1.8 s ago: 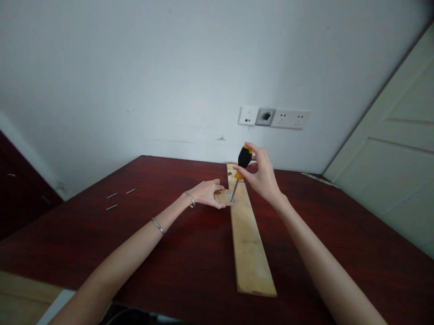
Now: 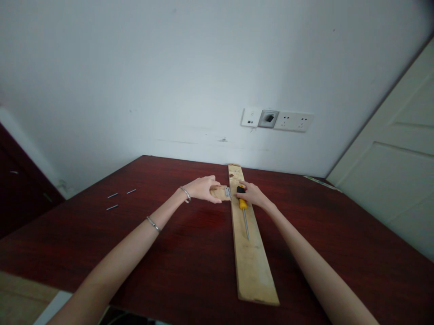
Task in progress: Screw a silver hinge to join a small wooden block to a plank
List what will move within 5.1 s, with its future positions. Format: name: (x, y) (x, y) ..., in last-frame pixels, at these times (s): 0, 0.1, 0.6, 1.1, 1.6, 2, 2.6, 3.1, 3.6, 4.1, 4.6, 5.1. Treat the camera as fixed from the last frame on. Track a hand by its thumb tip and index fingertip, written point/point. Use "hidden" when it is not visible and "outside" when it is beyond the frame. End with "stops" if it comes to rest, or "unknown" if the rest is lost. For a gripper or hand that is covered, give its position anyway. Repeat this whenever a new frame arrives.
small wooden block: (221, 193) (222, 193) (222, 194) (223, 193) (222, 192) (223, 192) (221, 189) (216, 190) (207, 192) (164, 183) (162, 186) (159, 186)
silver hinge: (227, 192) (228, 192) (228, 193) (229, 193) (232, 195) (234, 194) (232, 189) (231, 188) (235, 183) (227, 189) (226, 191) (231, 185)
left hand: (221, 204)/(219, 191) (221, 205)/(219, 192) (222, 206)/(220, 192) (221, 204)/(224, 189) (221, 203)/(226, 186) (220, 203)/(226, 185) (219, 200)/(225, 182) (216, 202)/(220, 184) (204, 202)/(208, 188) (168, 190)/(166, 180) (163, 192)/(160, 185) (218, 195)/(226, 182)
right hand: (236, 194)/(238, 183) (235, 194)/(239, 182) (234, 193)/(239, 181) (236, 181)/(234, 181) (231, 190)/(234, 196) (230, 188)/(234, 194) (230, 183)/(232, 189) (227, 181)/(230, 187) (232, 175)/(236, 182) (225, 182)/(228, 188) (224, 183)/(226, 190) (230, 178)/(231, 183)

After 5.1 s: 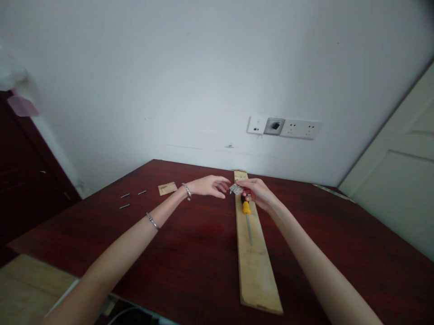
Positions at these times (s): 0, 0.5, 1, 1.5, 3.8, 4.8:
silver hinge: (236, 189) (241, 185) (240, 186) (240, 184) (154, 216) (155, 215)
short silver screw: (231, 192) hidden hidden hidden hidden (142, 185)
left hand: (224, 199)/(231, 186) (238, 192)/(239, 180) (238, 191)/(238, 184) (239, 188)/(237, 183) unknown
right hand: (235, 182)/(236, 188) (240, 179)/(241, 185) (239, 181)/(241, 187) (239, 178)/(241, 184) (152, 213)/(155, 213) (181, 195)/(181, 195)

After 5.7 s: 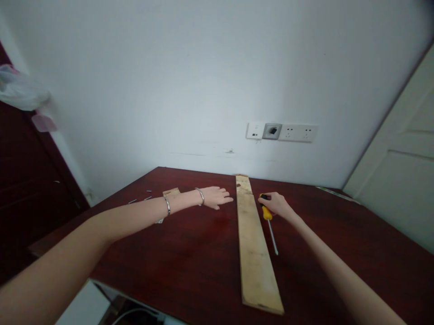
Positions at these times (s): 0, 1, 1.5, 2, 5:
long wooden plank: (253, 241) (250, 240) (193, 171) (158, 170) (159, 179)
black and yellow screwdriver: (267, 214) (302, 226) (264, 222) (212, 209) (184, 203)
left hand: (219, 208)/(232, 202) (233, 209)/(252, 209) (179, 175)/(192, 165) (158, 177)/(164, 168) (167, 179)/(174, 171)
right hand: (260, 200)/(260, 201) (286, 205)/(284, 205) (252, 205)/(252, 204) (206, 198)/(208, 199) (183, 195)/(188, 190)

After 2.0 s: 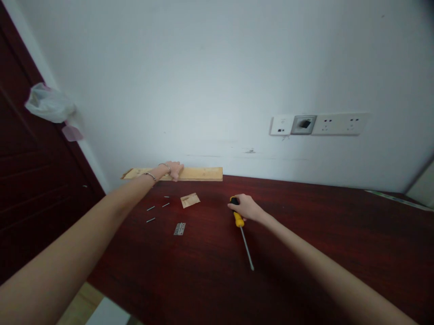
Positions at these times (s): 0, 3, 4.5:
long wooden plank: (174, 174) (176, 185) (171, 186)
black and yellow screwdriver: (239, 220) (204, 210) (204, 206)
left hand: (175, 182)/(180, 172) (184, 183)/(190, 174) (253, 214)/(252, 205)
right hand: (229, 206)/(232, 207) (202, 201)/(207, 196) (281, 221)/(277, 214)

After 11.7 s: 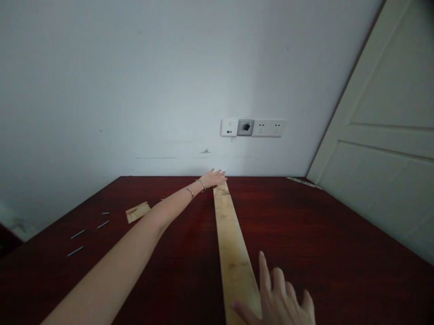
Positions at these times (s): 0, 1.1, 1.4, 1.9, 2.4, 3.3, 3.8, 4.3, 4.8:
small wooden block: (138, 212) (138, 212) (139, 215) (140, 215) (139, 213) (199, 191) (206, 204) (203, 207) (203, 215)
left hand: (215, 181)/(226, 180) (123, 233)/(122, 220) (131, 232)/(126, 219) (134, 229)/(131, 216) (133, 225)/(130, 216) (188, 200)/(193, 187) (195, 210)/(201, 198) (199, 218)/(202, 202) (199, 227)/(201, 211)
right hand: (244, 288)/(256, 253) (149, 214)/(140, 196) (143, 213)/(143, 208) (153, 217)/(140, 200) (152, 215)/(140, 200) (209, 200)/(207, 179) (216, 214)/(215, 191) (216, 220)/(214, 190) unknown

